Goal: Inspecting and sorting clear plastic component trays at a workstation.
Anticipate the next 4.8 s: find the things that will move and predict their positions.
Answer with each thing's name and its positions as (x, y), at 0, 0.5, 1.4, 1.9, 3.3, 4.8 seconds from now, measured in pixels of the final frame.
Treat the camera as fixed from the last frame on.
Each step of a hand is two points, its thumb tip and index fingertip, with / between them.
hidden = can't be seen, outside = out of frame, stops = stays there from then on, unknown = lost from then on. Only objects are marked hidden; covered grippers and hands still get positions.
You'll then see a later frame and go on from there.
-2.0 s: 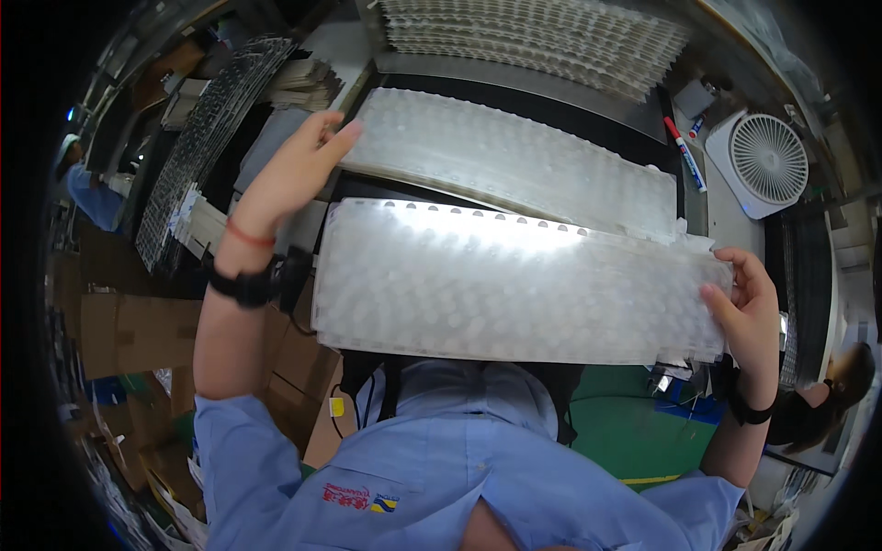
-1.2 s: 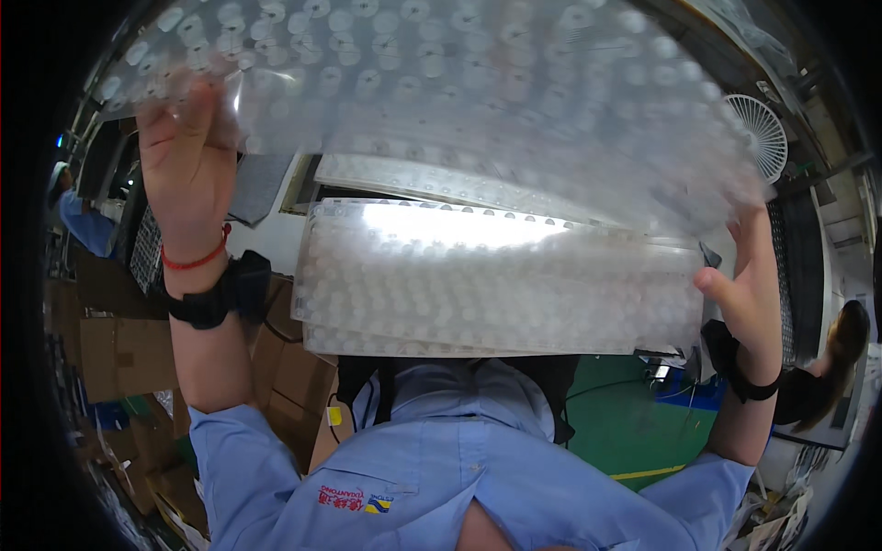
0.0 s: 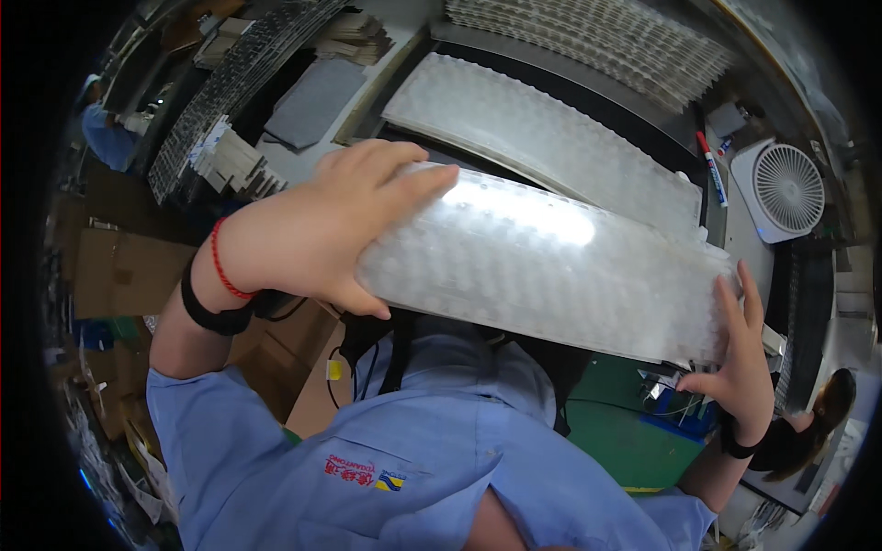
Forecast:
stack of clear dimpled plastic sheets: (544, 269) (532, 264) (527, 270) (519, 283) (495, 259) (225, 97)
left hand: (378, 313)/(447, 173) (380, 309)/(389, 140) (370, 221)/(397, 225) (356, 282)/(366, 212) (325, 223)/(353, 171) (120, 191)/(137, 162)
right hand: (676, 388)/(726, 279) (669, 399)/(720, 286) (729, 321)/(704, 301) (700, 335)/(689, 306) (741, 360)/(719, 321) outside

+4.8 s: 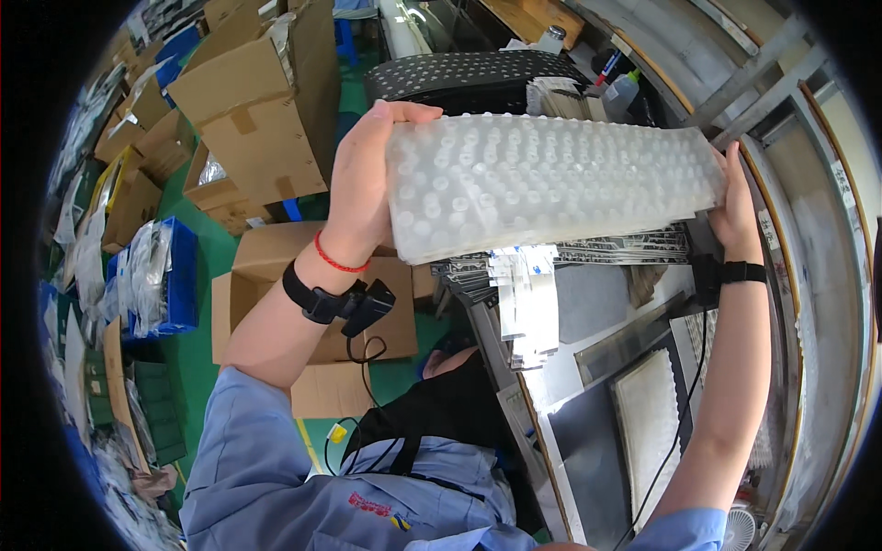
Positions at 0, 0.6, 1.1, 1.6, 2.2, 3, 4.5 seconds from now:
stack of clear dimpled plastic sheets: (551, 186) (570, 219) stops
stack of clear dimpled plastic sheets: (648, 434) (648, 434) (611, 459) (575, 506) (573, 508) (570, 511) (567, 515)
left hand: (378, 107)/(430, 112) (481, 469)/(512, 432) (565, 442)/(581, 430) (529, 471)/(509, 504) (521, 501)/(522, 505) (520, 494)/(506, 504) (528, 468)/(533, 475)
right hand: (737, 145)/(696, 142) (637, 479)/(698, 419) (600, 516)/(657, 459) outside/(612, 512) outside/(534, 530) (558, 546)/(540, 527) (558, 550)/(549, 533)

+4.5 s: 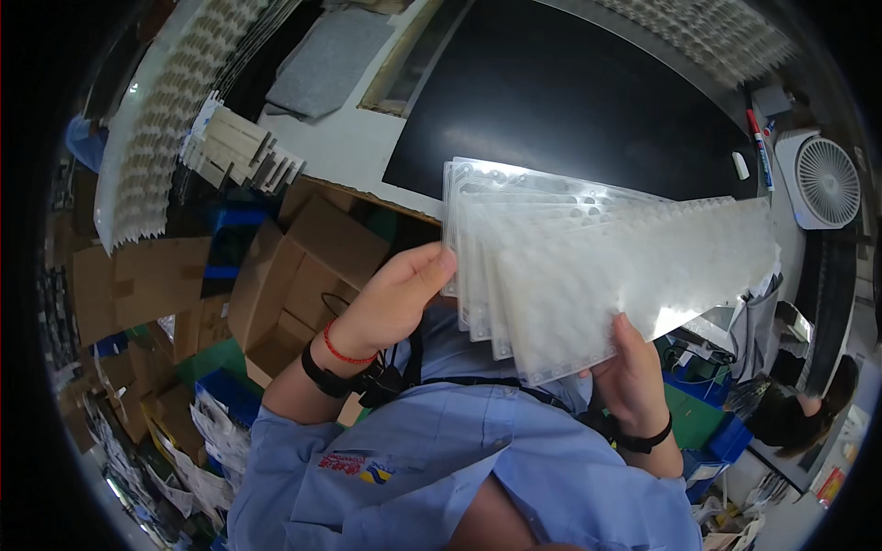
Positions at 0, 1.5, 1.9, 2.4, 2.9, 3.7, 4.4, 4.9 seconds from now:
stack of clear dimpled plastic sheets: (606, 262) (560, 206) (567, 186) (603, 165) (596, 160) (582, 171) (571, 180) (584, 183)
left hand: (449, 251)/(482, 252) (380, 178)/(390, 136) (405, 157)/(397, 87) (428, 177)/(404, 74) (443, 157)/(407, 46) (445, 173)/(417, 69) (441, 183)/(410, 100) (436, 150)/(412, 71)
right hand: (622, 318)/(597, 301) (726, 329)/(719, 302) (732, 271)/(738, 239) (738, 305)/(775, 270) (731, 294)/(772, 257) (725, 300)/(757, 269) (722, 306)/(749, 283) (731, 294)/(747, 262)

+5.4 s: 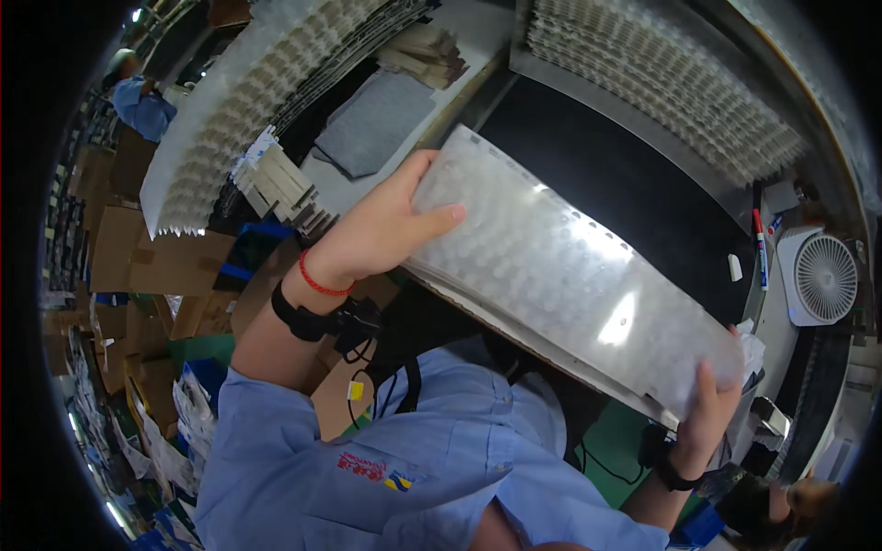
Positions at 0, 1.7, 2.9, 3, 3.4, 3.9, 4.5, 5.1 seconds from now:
stack of clear dimpled plastic sheets: (579, 269) (222, 64) (236, 86) (239, 82) (227, 55) stops
left hand: (461, 213)/(461, 173) (119, 180)/(138, 148) (167, 227)/(129, 191) (167, 231)/(130, 190) (148, 380)/(101, 348) (501, 165)/(514, 128) (490, 87)/(515, 96) (613, 81)/(622, 58)
right hand: (703, 365)/(730, 332) outside outside outside (513, 32)/outside (665, 82)/(677, 28) (678, 66)/(687, 23) (680, 51)/(690, 15)

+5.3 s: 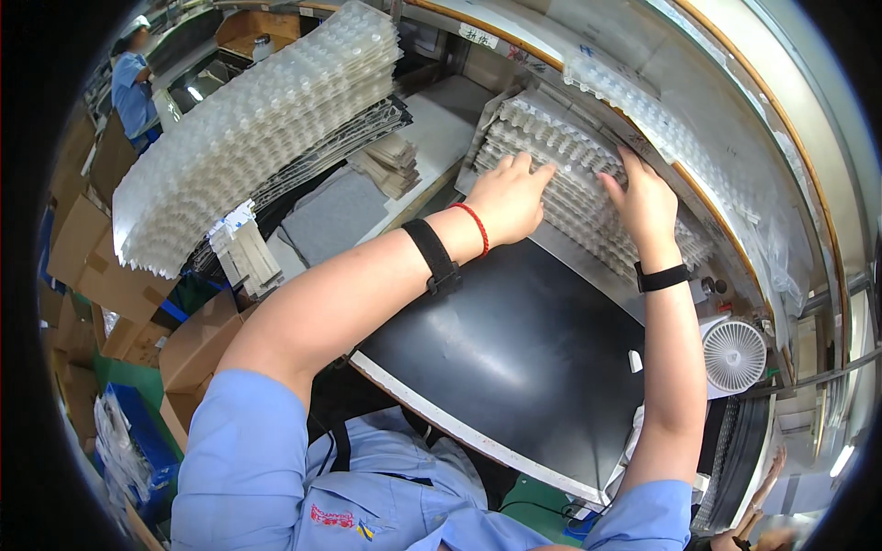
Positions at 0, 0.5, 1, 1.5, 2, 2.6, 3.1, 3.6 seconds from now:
stack of clear dimpled plastic sheets: (586, 154) (586, 154) (594, 152) (515, 289) (484, 387) (503, 385) (499, 387) (485, 388)
left hand: (538, 203)/(552, 165) (540, 184)/(542, 149) (576, 137)/(564, 134) (410, 239)/(435, 234) (363, 303)/(379, 283) (357, 341)/(351, 270) (377, 359)/(378, 272) (371, 367)/(365, 292)
right hand: (605, 178)/(625, 147) (599, 182)/(617, 154) (610, 186)/(624, 152) (545, 344)/(543, 315) (600, 452)/(639, 423) (607, 475)/(654, 437) (584, 481)/(639, 444) (583, 482)/(629, 456)

